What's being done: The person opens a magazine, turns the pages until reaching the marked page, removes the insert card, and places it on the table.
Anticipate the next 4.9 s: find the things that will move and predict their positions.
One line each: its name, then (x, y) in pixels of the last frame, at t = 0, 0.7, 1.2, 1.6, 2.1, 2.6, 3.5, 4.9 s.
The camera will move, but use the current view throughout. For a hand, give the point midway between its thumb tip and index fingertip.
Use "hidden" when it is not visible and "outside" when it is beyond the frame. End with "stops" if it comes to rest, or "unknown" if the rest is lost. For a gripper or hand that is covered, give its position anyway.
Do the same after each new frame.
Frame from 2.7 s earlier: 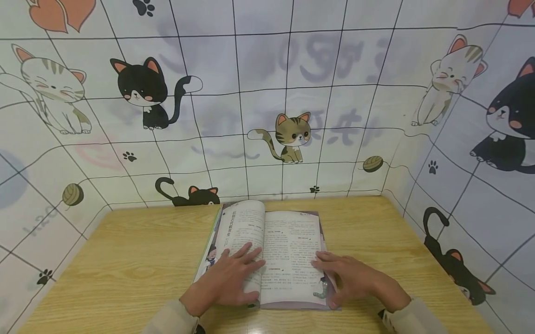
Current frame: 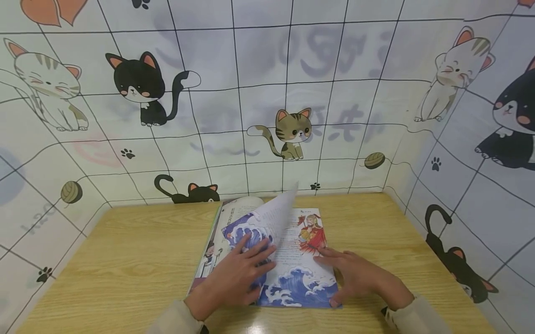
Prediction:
left hand: (273, 276) (268, 271) (263, 274) (267, 274) (280, 291) (282, 279) (278, 274) (264, 281)

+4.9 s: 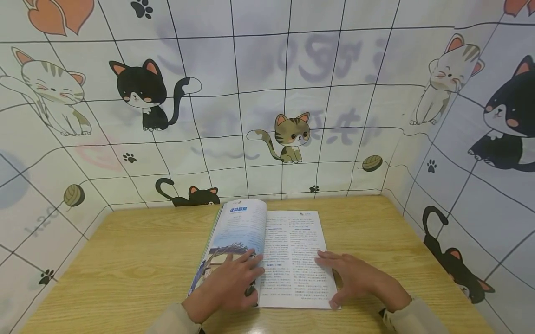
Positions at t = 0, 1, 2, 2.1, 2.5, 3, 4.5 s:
left hand: (264, 282) (277, 291) (285, 275) (284, 275) (277, 274) (269, 274) (264, 276)
right hand: (326, 281) (319, 271) (320, 243) (321, 242) (320, 251) (321, 279) (323, 283)

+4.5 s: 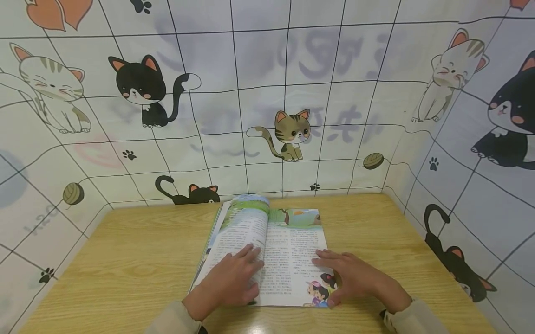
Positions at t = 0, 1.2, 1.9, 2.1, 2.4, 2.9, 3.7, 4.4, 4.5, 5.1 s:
left hand: (264, 275) (287, 274) (278, 269) (274, 270) (269, 274) (268, 275) (271, 274) (283, 279) stops
right hand: (323, 281) (320, 246) (323, 271) (326, 280) (327, 283) (327, 282) (323, 277) (316, 259) (316, 255) (323, 245)

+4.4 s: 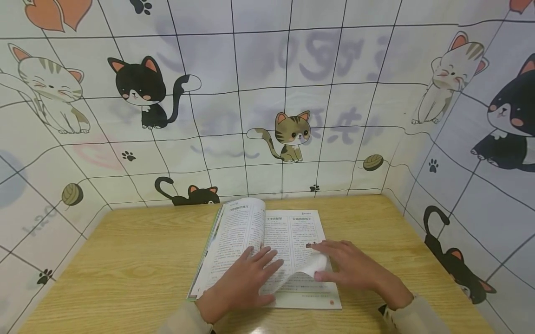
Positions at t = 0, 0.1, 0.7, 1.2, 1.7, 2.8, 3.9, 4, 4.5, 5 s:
left hand: (283, 280) (283, 278) (284, 280) (277, 276) (269, 277) (263, 280) (277, 285) (277, 282) (286, 282) (285, 280)
right hand: (315, 260) (316, 257) (323, 246) (325, 279) (327, 284) (326, 284) (319, 264) (318, 261) (323, 245) (321, 253)

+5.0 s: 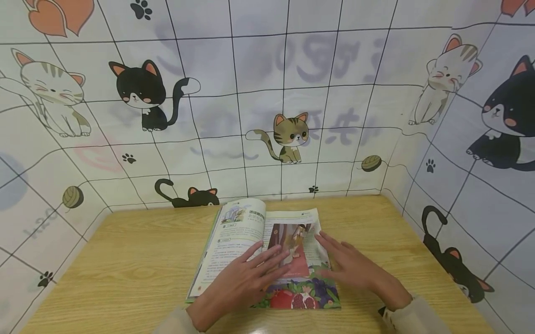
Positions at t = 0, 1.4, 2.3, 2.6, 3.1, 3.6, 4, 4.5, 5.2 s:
pink card with a white goose: (291, 262) (291, 262) (291, 262) (291, 262) (289, 248) (290, 247) (291, 245) (293, 245) (296, 251)
left hand: (284, 280) (264, 279) (264, 280) unknown
right hand: (320, 253) (322, 280) (302, 244) (294, 242) (288, 245) (288, 245) (289, 244) (291, 244) (301, 236)

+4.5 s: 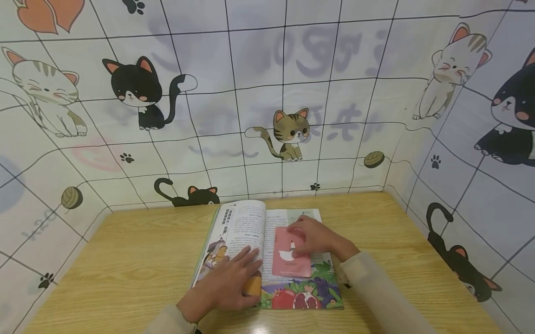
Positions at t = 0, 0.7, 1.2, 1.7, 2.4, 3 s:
pink card with a white goose: (292, 251) (293, 256) (304, 250) (336, 246) (363, 249) (364, 253)
right hand: (292, 243) (303, 235) (314, 228) (346, 223) (371, 227) (369, 233)

